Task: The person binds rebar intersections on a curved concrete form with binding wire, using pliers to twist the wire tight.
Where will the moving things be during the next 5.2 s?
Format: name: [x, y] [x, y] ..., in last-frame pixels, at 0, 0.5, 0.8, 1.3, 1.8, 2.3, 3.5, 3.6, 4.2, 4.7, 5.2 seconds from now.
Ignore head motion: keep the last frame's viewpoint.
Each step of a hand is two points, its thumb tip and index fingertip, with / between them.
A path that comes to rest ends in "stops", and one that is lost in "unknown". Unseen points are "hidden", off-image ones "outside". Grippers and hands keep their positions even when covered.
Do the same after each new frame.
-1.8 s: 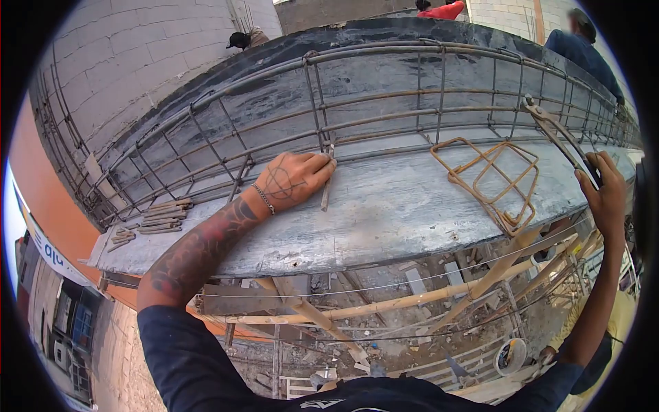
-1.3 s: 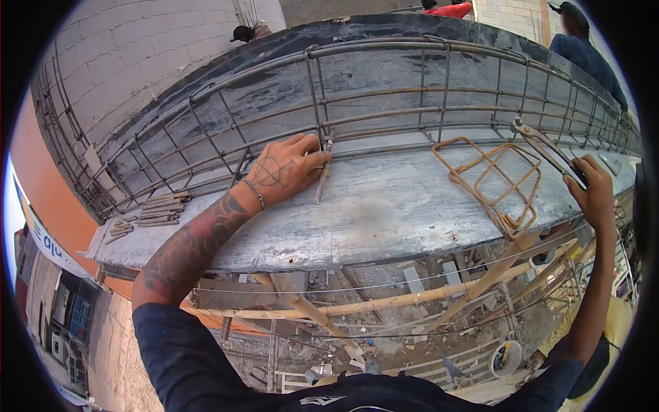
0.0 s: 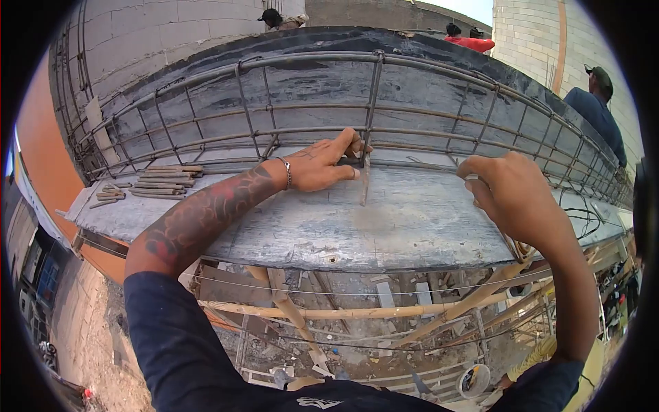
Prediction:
thin looped binding wire: [579, 216] [475, 194] [475, 215] [466, 204] [454, 202] [461, 204] hidden hidden [452, 172] [455, 159] [453, 163]
left hand: [355, 171]/[357, 151] [343, 165]/[360, 147] [343, 164]/[361, 148] [351, 167]/[365, 155] [351, 156]/[370, 151] [347, 157]/[369, 153] [354, 150]/[348, 149] [357, 152]/[352, 150] [353, 160]/[357, 153] [373, 181]/[361, 154] [369, 181]/[358, 154]
right hand: [478, 186]/[471, 178] [405, 175]/[401, 172] [397, 178]/[397, 176] [384, 169]/[387, 172] [357, 174]/[374, 177] [381, 168]/[384, 169] [374, 165]/[384, 167] [374, 165]/[383, 166] [369, 164]/[375, 164] [388, 168]/[389, 165] [392, 176]/[389, 174]

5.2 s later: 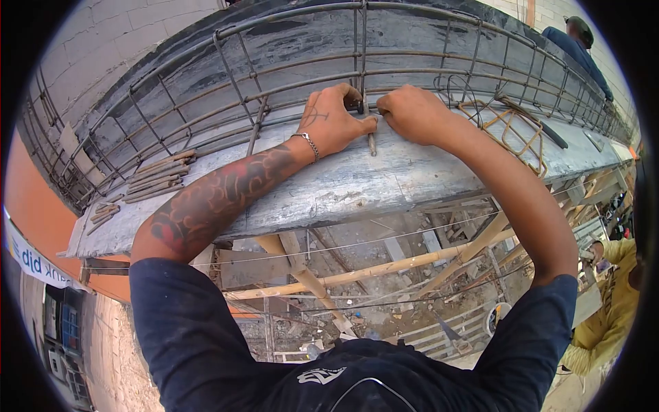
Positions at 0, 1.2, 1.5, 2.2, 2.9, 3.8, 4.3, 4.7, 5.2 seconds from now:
thin looped binding wire: [454, 93] [376, 22] [383, 30] [335, 49] [426, 154] [427, 160] [431, 159] [438, 159] [443, 142]
left hand: [373, 123]/[355, 100] [369, 115]/[359, 111] [363, 91]/[351, 90] [358, 91]/[350, 98] [370, 125]/[365, 120] [364, 135]/[349, 81] [380, 132]/[366, 95] [372, 131]/[354, 86] [374, 129]/[356, 93]
right hand: [394, 116]/[389, 115] [350, 77]/[355, 75] [344, 82]/[340, 73] [372, 102]/[377, 107] [365, 96]/[367, 107] [366, 105]/[374, 116] [371, 105]/[373, 114] [367, 106]/[374, 114] [381, 107]/[379, 102]

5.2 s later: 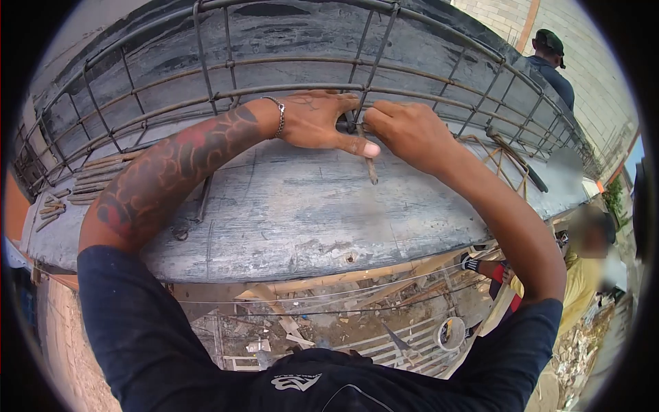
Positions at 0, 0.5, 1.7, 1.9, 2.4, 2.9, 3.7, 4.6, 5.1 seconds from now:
long steel pliers: [517, 160] [515, 157] [454, 119] [435, 118] [422, 124] [420, 114] [427, 98] [425, 112] [419, 119]
thin looped binding wire: [437, 181] [446, 163] [446, 163] [446, 163] [446, 163] [446, 159] [438, 152] [442, 150] [444, 100]
right hand: [378, 132]/[377, 125] [537, 166]/[534, 157] [498, 129]/[516, 127] [468, 137]/[492, 129] [453, 139]/[479, 130] [450, 98]/[458, 83] [451, 66]/[455, 62] [468, 112]/[459, 100] [460, 123]/[478, 130]

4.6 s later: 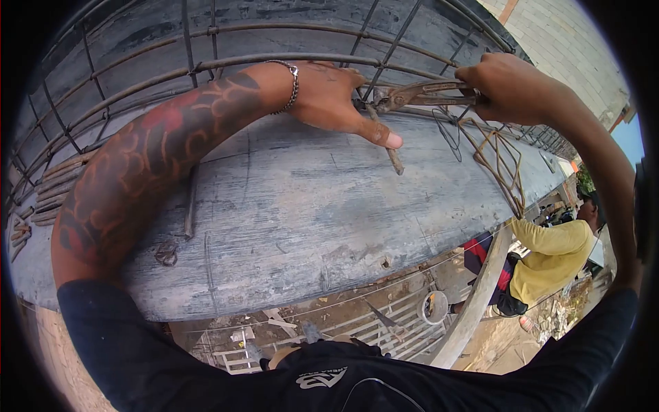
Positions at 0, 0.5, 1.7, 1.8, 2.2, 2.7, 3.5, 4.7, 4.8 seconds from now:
long steel pliers: [432, 94] [432, 102] [424, 103] [420, 102] [430, 107] [441, 105] [418, 106] [454, 96] [455, 94]
thin looped binding wire: [449, 134] [459, 84] [453, 73] [449, 73] [453, 70] [449, 61] [446, 71] hidden hidden
right hand: [482, 99]/[473, 86] [478, 110]/[495, 119] [466, 103]/[463, 93] [454, 102]/[455, 91] [465, 120]/[485, 120] [460, 103]/[483, 113] [472, 117]/[461, 101] [470, 110]/[486, 100] [470, 108]/[487, 100]

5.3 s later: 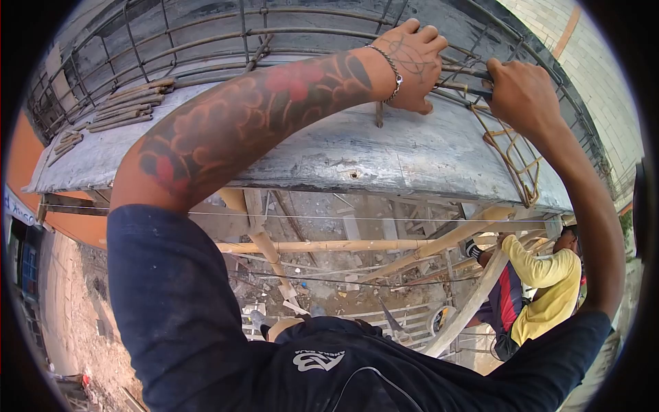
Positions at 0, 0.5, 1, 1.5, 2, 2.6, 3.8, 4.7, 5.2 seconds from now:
long steel pliers: [460, 80] [438, 84] [443, 83] [446, 85] [442, 84] [446, 83] [469, 99] [432, 71] [471, 82]
thin looped binding wire: [459, 62] [447, 80] [440, 74] [433, 78] [432, 80] [442, 84] hidden hidden hidden
left hand: [427, 86]/[414, 66] [491, 48]/[460, 43] [459, 56]/[461, 49] [424, 51]/[445, 40] [448, 61]/[452, 52] [454, 67]/[450, 57] [455, 107]/[454, 86] [476, 108]/[452, 79] [463, 96]/[450, 66]
right hand: [494, 83]/[499, 77] [498, 93]/[497, 90] [499, 94]/[497, 94] [498, 95]/[497, 97] [497, 96]/[497, 95] [498, 95]/[497, 92] [483, 127]/[494, 124] [494, 75]/[497, 71] [483, 88]/[490, 82]

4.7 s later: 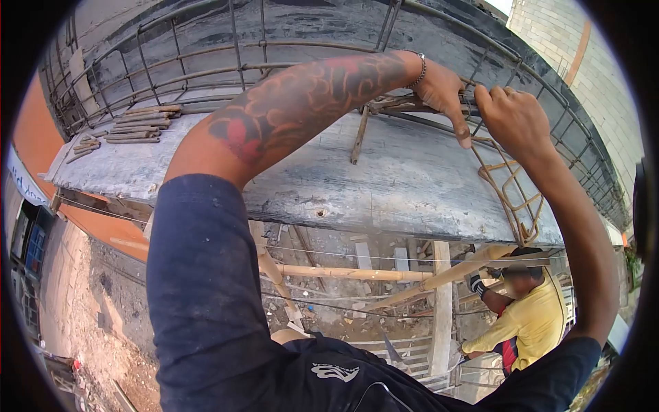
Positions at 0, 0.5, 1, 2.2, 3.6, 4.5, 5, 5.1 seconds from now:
long steel pliers: [422, 103] [465, 113] [465, 95] [472, 128] [438, 107] [475, 120] [436, 113] [437, 114]
left hand: [465, 141]/[447, 110] [454, 128]/[443, 97] [467, 119]/[466, 85] [474, 150]/[457, 120] [458, 144]/[449, 110] [457, 124]/[455, 96] [449, 128]/[452, 86] [452, 125]/[456, 86]
right hand: [489, 103]/[491, 99] [478, 118]/[486, 111] [483, 85]/[485, 84] [486, 145]/[495, 127] [502, 110]/[503, 106] [498, 114]/[502, 106] [493, 112]/[490, 96] [496, 117]/[495, 107]

